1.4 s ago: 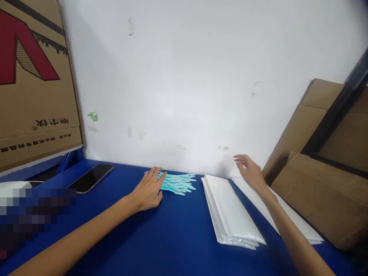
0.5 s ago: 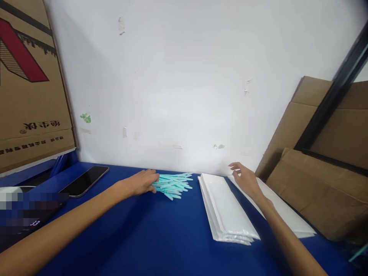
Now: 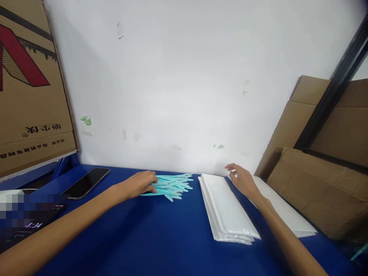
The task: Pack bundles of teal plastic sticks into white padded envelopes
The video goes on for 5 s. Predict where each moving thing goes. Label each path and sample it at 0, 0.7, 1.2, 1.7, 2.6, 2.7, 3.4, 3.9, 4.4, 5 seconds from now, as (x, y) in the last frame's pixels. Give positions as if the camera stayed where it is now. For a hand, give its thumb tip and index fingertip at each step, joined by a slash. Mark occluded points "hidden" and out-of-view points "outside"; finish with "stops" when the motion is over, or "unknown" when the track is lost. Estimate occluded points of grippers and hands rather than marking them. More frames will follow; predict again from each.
bundle of teal plastic sticks: (154, 187) (155, 180) (154, 186) (163, 197) (147, 184) (148, 184) (164, 206) (158, 203) (158, 205) (164, 215)
left hand: (157, 189)/(155, 188) (160, 178)/(160, 184) (159, 186)/(157, 194) (165, 199)/(165, 207) (152, 186)/(154, 192) (153, 186)/(156, 194) (167, 203)/(168, 220) (162, 218)/(160, 198) (156, 219)/(156, 201) (151, 221)/(153, 222)
right hand: (233, 174)/(226, 169) (232, 164)/(225, 160) (156, 252)/(146, 238) (172, 209)/(170, 203) (169, 226)/(165, 228) (170, 225)/(166, 225) (175, 206)/(173, 203) (179, 215)/(171, 211) (180, 218)/(173, 219) (180, 213)/(175, 212)

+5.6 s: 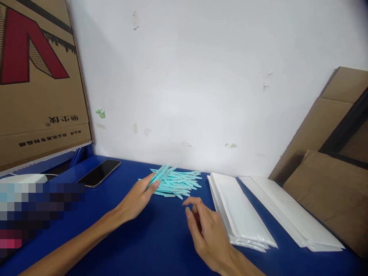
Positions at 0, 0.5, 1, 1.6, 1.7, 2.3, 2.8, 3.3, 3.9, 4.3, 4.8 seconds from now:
bundle of teal plastic sticks: (159, 176) (160, 186) (161, 192) (164, 196) (164, 194) (167, 186) (184, 205) (177, 213) (176, 218) (162, 195) (170, 196)
left hand: (162, 181)/(166, 180) (162, 194)/(159, 192) (153, 196)/(155, 192) (155, 197)/(155, 197) (156, 198)/(155, 198) (168, 190)/(167, 198) (181, 207)/(177, 225) (184, 219)/(180, 228) (182, 226)/(176, 233) (178, 197)/(166, 213) (182, 201)/(166, 213)
right hand: (190, 213)/(184, 207) (188, 214)/(181, 206) (187, 213)/(180, 207) (187, 214)/(180, 208) (187, 214)/(179, 208) (182, 216)/(178, 218) (189, 203)/(186, 193) (188, 222)/(189, 188) (183, 234)/(180, 198) (250, 169)/(246, 157) (261, 186)/(276, 189)

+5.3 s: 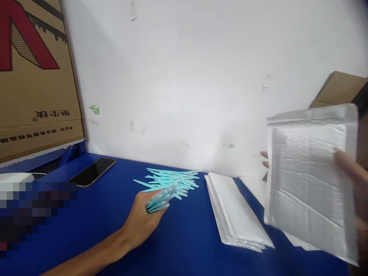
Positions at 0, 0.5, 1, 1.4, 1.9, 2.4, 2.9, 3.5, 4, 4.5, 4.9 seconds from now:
bundle of teal plastic sticks: (161, 199) (154, 193) (153, 187) (156, 191) (157, 195) (158, 191) (155, 196) (155, 205) (159, 206) (159, 203) (160, 192)
white padded envelope: (312, 184) (200, 236) (188, 243) (188, 246) (187, 251) (189, 249) (186, 245) (185, 250) (183, 250) (185, 248) (187, 240)
left hand: (167, 202)/(155, 213) (148, 188)/(143, 198) (150, 177)/(141, 185) (154, 182)/(147, 186) (155, 180)/(145, 185) (143, 174)/(146, 181) (155, 185)/(145, 188) (158, 192)/(151, 191) (152, 193)/(157, 196) (147, 197)/(164, 194) (144, 184)/(159, 173)
right hand: (331, 155)/(275, 158) (203, 186)/(169, 214) (198, 194)/(161, 230) (195, 195)/(155, 237) (194, 199)/(157, 235) (194, 198)/(157, 233) (194, 195)/(158, 233) (184, 223)/(159, 251) (182, 223)/(158, 253) (184, 219)/(159, 246) (187, 219)/(164, 231)

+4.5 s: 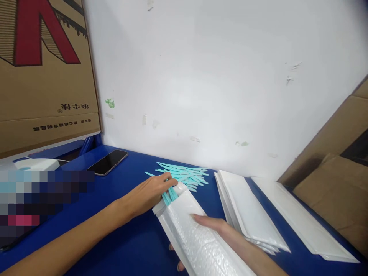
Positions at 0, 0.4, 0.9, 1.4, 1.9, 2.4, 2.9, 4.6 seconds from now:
bundle of teal plastic sticks: (170, 195) (173, 184) hidden hidden hidden hidden hidden hidden
white padded envelope: (199, 239) (203, 232) (215, 221) (195, 228) (192, 233) (181, 236) (179, 238) (298, 238)
left hand: (159, 188)/(175, 187) (156, 176)/(170, 166) (175, 184)/(179, 187) (189, 198)/(188, 198) (188, 201)/(190, 202) (183, 193)/(184, 189) (182, 187)/(183, 193) (184, 194)/(187, 206)
right hand: (197, 212)/(171, 234) (200, 212)/(176, 221) (212, 211)/(191, 206) (203, 197)/(194, 188) (209, 191)/(196, 194) (208, 197)/(198, 191) (203, 200)/(193, 201) (259, 183)/(259, 181)

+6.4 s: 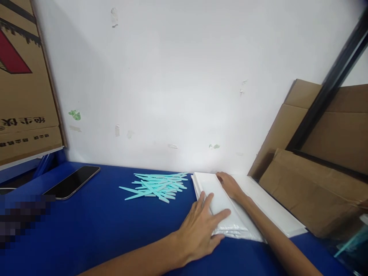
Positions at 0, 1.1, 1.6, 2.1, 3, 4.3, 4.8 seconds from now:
white padded envelope: (244, 211) (235, 210) stops
bundle of teal plastic sticks: hidden (154, 196) (153, 199) (157, 207) (148, 207) (156, 201) (159, 203)
left hand: (222, 242)/(230, 212) (150, 198)/(154, 193) (147, 196)/(147, 198) (152, 207)/(153, 208) (144, 207)/(146, 203) (148, 202)/(158, 197) (147, 203)/(159, 192)
right hand: (214, 182)/(214, 177) (224, 174)/(220, 176) (211, 185)/(206, 188) (184, 224)/(178, 227) (177, 237)/(172, 240) stops

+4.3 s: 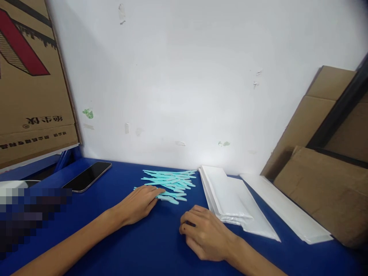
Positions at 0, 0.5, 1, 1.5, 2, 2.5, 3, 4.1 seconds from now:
bundle of teal plastic sticks: (164, 197) (167, 199) (168, 200) (169, 203) (164, 188) (164, 192) (167, 203) (167, 197)
left hand: (157, 198)/(166, 193) (155, 198)/(167, 188) (155, 199)/(168, 189) (154, 200)/(159, 203) (161, 191)/(160, 184) (157, 196)/(165, 185) (151, 198)/(162, 197) (142, 197)/(159, 193)

